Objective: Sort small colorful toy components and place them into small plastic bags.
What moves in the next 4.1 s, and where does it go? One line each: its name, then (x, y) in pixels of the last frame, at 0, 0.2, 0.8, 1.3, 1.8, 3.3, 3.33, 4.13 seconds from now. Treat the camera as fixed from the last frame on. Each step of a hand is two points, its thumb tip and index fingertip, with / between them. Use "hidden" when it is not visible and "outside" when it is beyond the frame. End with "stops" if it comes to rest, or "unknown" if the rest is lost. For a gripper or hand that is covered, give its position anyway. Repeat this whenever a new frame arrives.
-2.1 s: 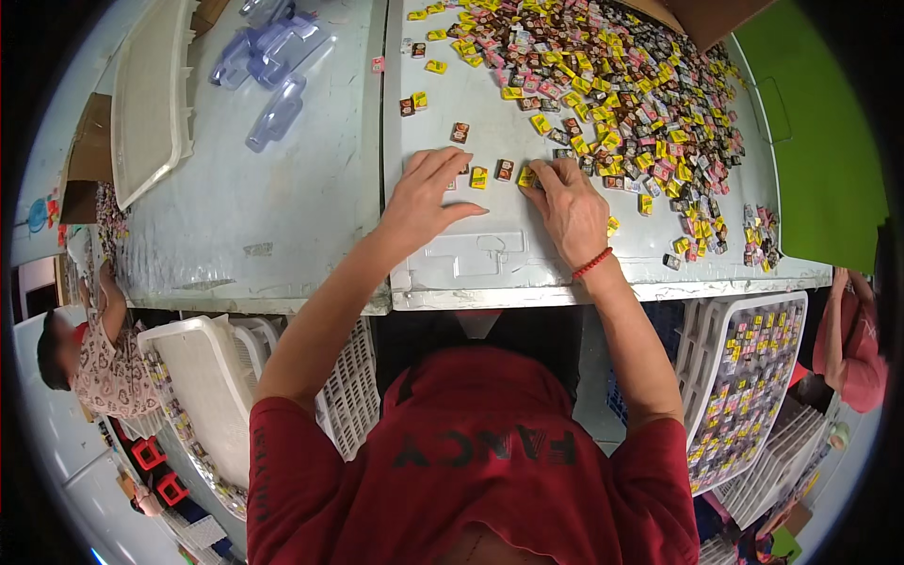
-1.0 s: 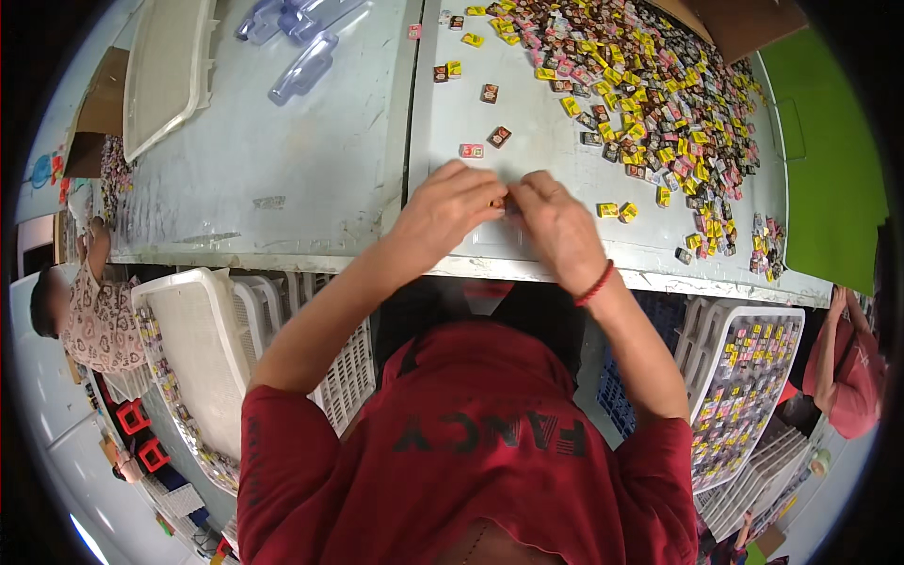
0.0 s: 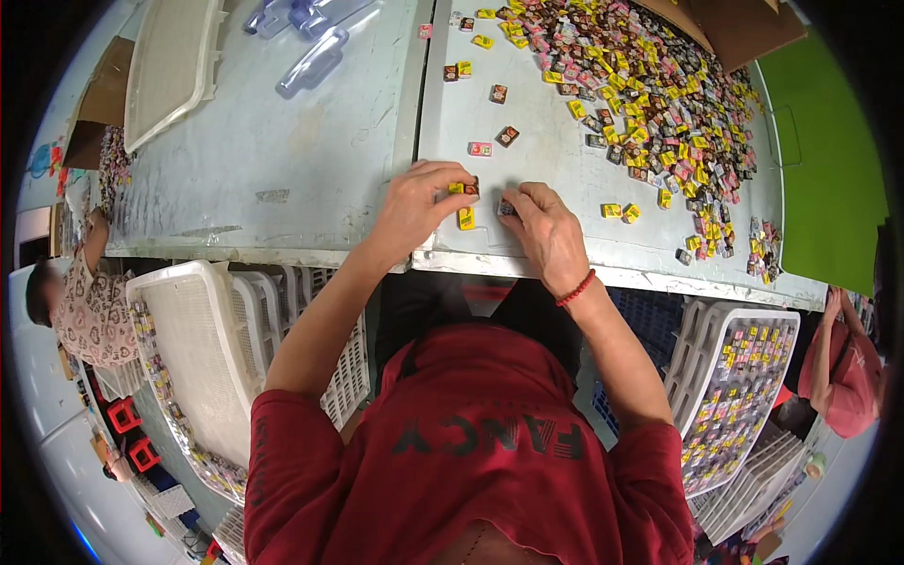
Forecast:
small yellow block: (466, 218) (466, 218) hidden hidden hidden (522, 204) stops
small brown block: (470, 186) (467, 187) (482, 212) (506, 210) (538, 213) stops
left hand: (470, 201)/(468, 182) (468, 199)/(464, 183) (482, 218)/(479, 202) (501, 218)/(501, 201) (529, 234)/(534, 204) (513, 215)/(525, 186) (513, 216)/(525, 187) (518, 220)/(522, 199)
right hand: (509, 218)/(507, 194) (516, 207)/(514, 182) (504, 217)/(499, 196) (519, 221)/(521, 195) (524, 219)/(525, 201) (552, 197)/(556, 184) (553, 197)/(557, 183) (539, 213)/(555, 215)

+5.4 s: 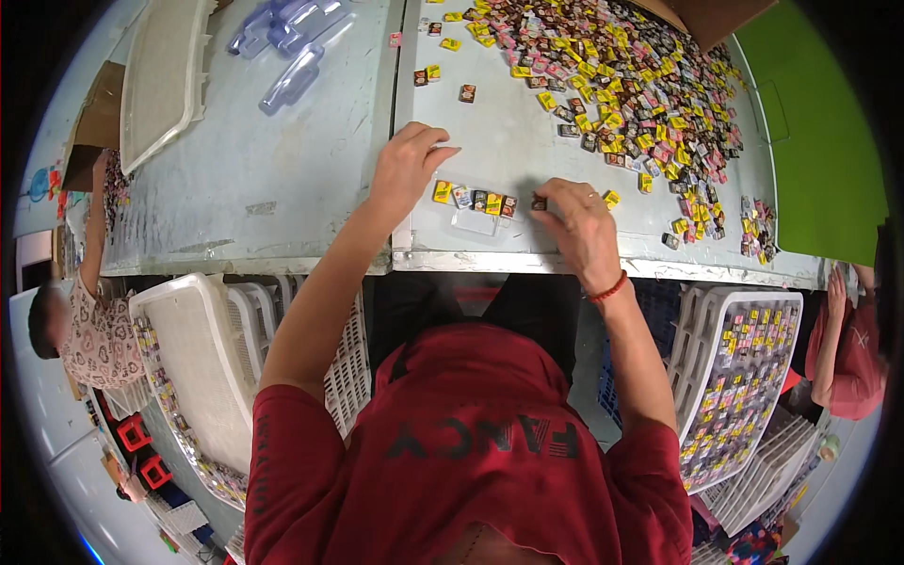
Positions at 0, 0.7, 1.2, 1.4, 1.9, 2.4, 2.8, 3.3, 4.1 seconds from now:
small pink block: (434, 149) (434, 149) (434, 149) (434, 149) (442, 172) (449, 192) (454, 207) (458, 203) (464, 198)
small brown block: (540, 203) (521, 209) (520, 205) hidden hidden hidden hidden hidden hidden
left hand: (451, 157)/(444, 143) (443, 162)/(441, 155) (457, 215)/(449, 203) (447, 206)/(440, 191) (429, 169)/(435, 156) (406, 213)/(415, 189) (461, 206)/(459, 189) (462, 207)/(460, 197) (449, 208)/(445, 200)
right hand: (544, 212)/(544, 190) (521, 222)/(520, 208) (524, 221)/(521, 207) (524, 221)/(520, 206) (524, 219)/(520, 203) (472, 228)/(463, 199) (470, 228)/(469, 202) (474, 227)/(475, 199) (463, 228)/(468, 199)

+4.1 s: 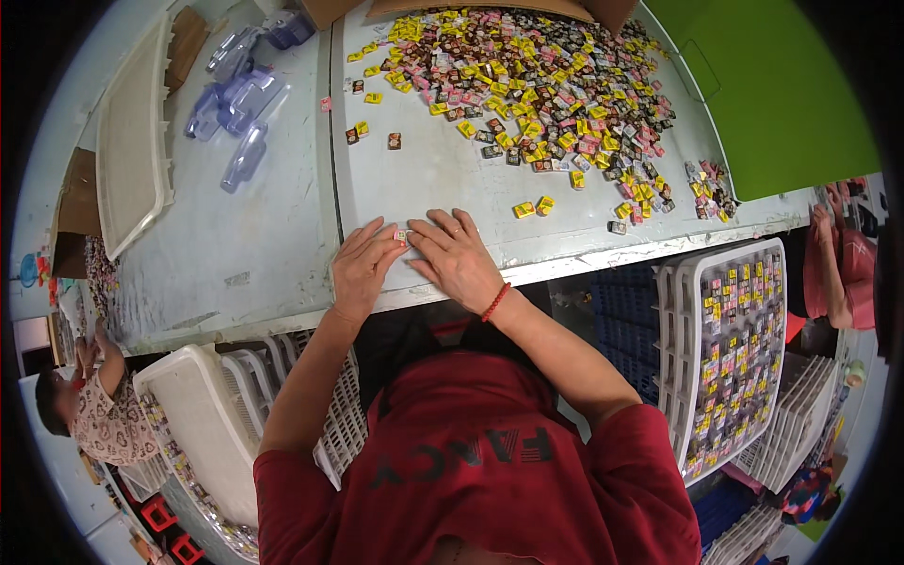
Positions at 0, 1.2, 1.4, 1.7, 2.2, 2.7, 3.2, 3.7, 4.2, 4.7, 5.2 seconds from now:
small brown block: (394, 140) (394, 140) (394, 140) (394, 140) (394, 140) (398, 142) (397, 145) (404, 149) (441, 257) hidden hidden
small yellow block: (362, 129) (362, 129) (362, 129) (362, 129) (362, 129) (362, 129) (382, 137) (393, 141) (414, 255) (421, 256) (419, 265)
left hand: (399, 248)/(393, 242) (400, 248)/(385, 219) (400, 251)/(394, 224) (408, 268)/(395, 217) (383, 221)/(365, 184) (367, 155)/(356, 131) (387, 150)/(382, 135) (397, 156)/(392, 146) (412, 268)/(414, 255) (418, 274)/(422, 259) (420, 279)/(420, 268)
right hand: (415, 264)/(413, 236) (412, 257)/(402, 230) (414, 264)/(403, 230) (409, 279)/(398, 219) (423, 217)/(422, 170) (400, 154)/(397, 129) (403, 156)/(399, 136) (409, 158)/(408, 148) (451, 259)/(448, 246) (443, 266)/(439, 253) (441, 275)/(437, 263)

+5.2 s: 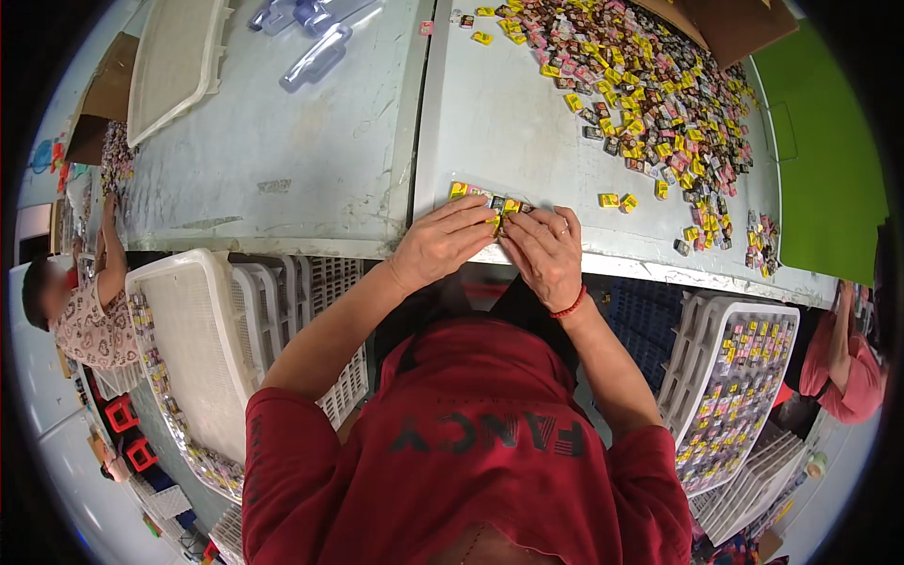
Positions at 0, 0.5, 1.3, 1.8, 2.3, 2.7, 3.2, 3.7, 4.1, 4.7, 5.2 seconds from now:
clear plastic blister tray: (499, 209) (499, 209) (505, 198) (507, 174) (510, 183) (491, 156) (396, 163) (280, 163) stops
stack of bluish clear blister trays: (316, 59) (316, 59) (316, 59) (316, 59) (320, 60) (359, 55) (359, 55) (370, 54) (367, 56) (371, 55) (353, 53)
small pink block: (475, 192) (475, 192) (475, 192) (481, 181) (487, 170) (469, 142) hidden hidden hidden hidden hidden
small yellow block: (459, 189) (459, 189) (459, 189) (465, 178) (472, 167) (455, 140) (341, 149) (258, 166) stops
left hand: (484, 237)/(490, 226) (485, 240)/(494, 223) (494, 234)/(499, 212) (501, 194)/(501, 180) (333, 85)/(329, 79) (465, 152)/(461, 106) (395, 181)/(386, 139) (388, 76)/(378, 67) (382, 68)/(377, 69) (373, 64)/(369, 71) (357, 27)/(355, 28)
right hand: (508, 239)/(510, 226) (503, 244)/(508, 215) (523, 246)/(555, 186) (495, 233)/(521, 174) (491, 243)/(509, 183) (479, 213)/(492, 158) (396, 215)/(390, 167) (305, 214)/(291, 176) (390, 210)/(376, 167) (476, 48)/(485, 25) (492, 141)/(493, 110)

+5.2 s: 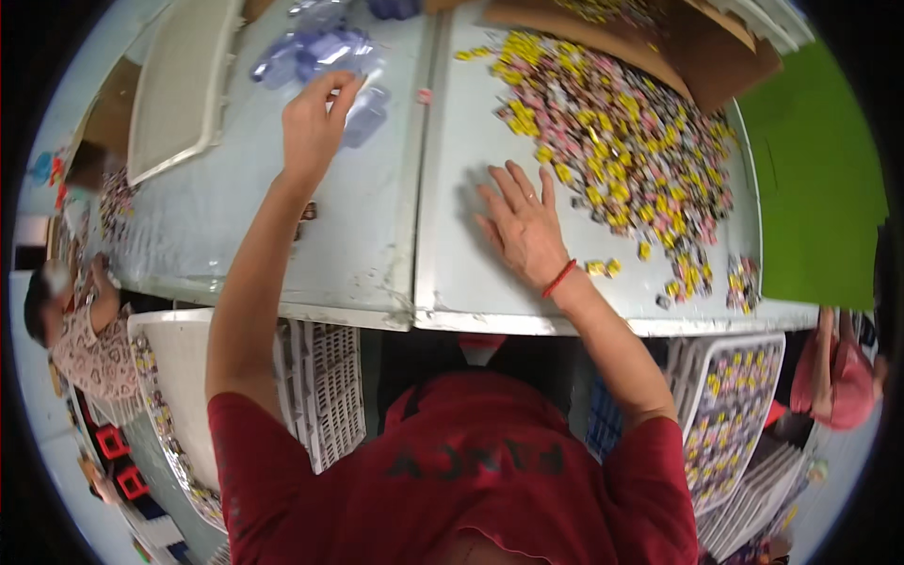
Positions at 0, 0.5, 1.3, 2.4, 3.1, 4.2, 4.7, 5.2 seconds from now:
clear plastic blister tray: (360, 82) (505, 274) (492, 277) stops
left hand: (366, 98)/(364, 98) (524, 272)/(526, 256) (534, 216)/(544, 204) (541, 240)/(549, 216) (545, 179)/(550, 163) (504, 193)/(507, 178) (475, 203)/(484, 178) (481, 199)/(478, 180)
right hand: (491, 215)/(492, 186) (571, 225)/(592, 198) (590, 230)/(593, 215) (582, 232)/(587, 214) (590, 232)/(597, 214) (583, 173)/(578, 160) (547, 182)/(554, 180) (547, 195)/(552, 188)

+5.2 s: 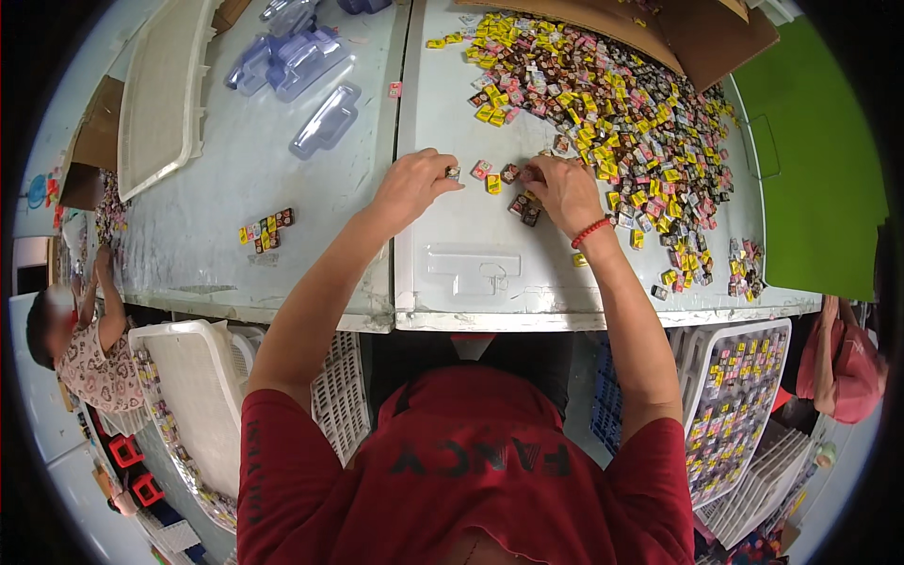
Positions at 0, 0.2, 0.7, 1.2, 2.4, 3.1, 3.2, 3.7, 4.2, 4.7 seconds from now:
small yellow block: (493, 184) (493, 184) (493, 184) (500, 186) (506, 179) (471, 261) (469, 259) (465, 250) (455, 248) (455, 248)
small brown block: (510, 174) (510, 174) (510, 170) hidden (520, 171) (485, 260) (483, 260) (477, 247) (469, 246) (469, 246)
small pink block: (480, 169) (480, 169) (483, 176) hidden hidden hidden hidden (453, 250) (442, 244) hidden
left hand: (457, 189)/(453, 169) (469, 181)/(470, 158) (480, 196)/(491, 165) (499, 201)/(501, 168) (503, 190)/(503, 170) (464, 275)/(468, 260) (462, 271)/(465, 256) (454, 262)/(453, 244) (456, 279)/(453, 228) (515, 220)/(528, 203)
right hand: (528, 180)/(533, 172) (528, 189)/(533, 175) (523, 185)/(522, 158) (513, 178)/(508, 154) (522, 176)/(518, 154) (492, 268)/(488, 247) (489, 269)/(486, 249) (484, 265)/(486, 251) (491, 272)/(493, 254) (546, 229)/(544, 211)

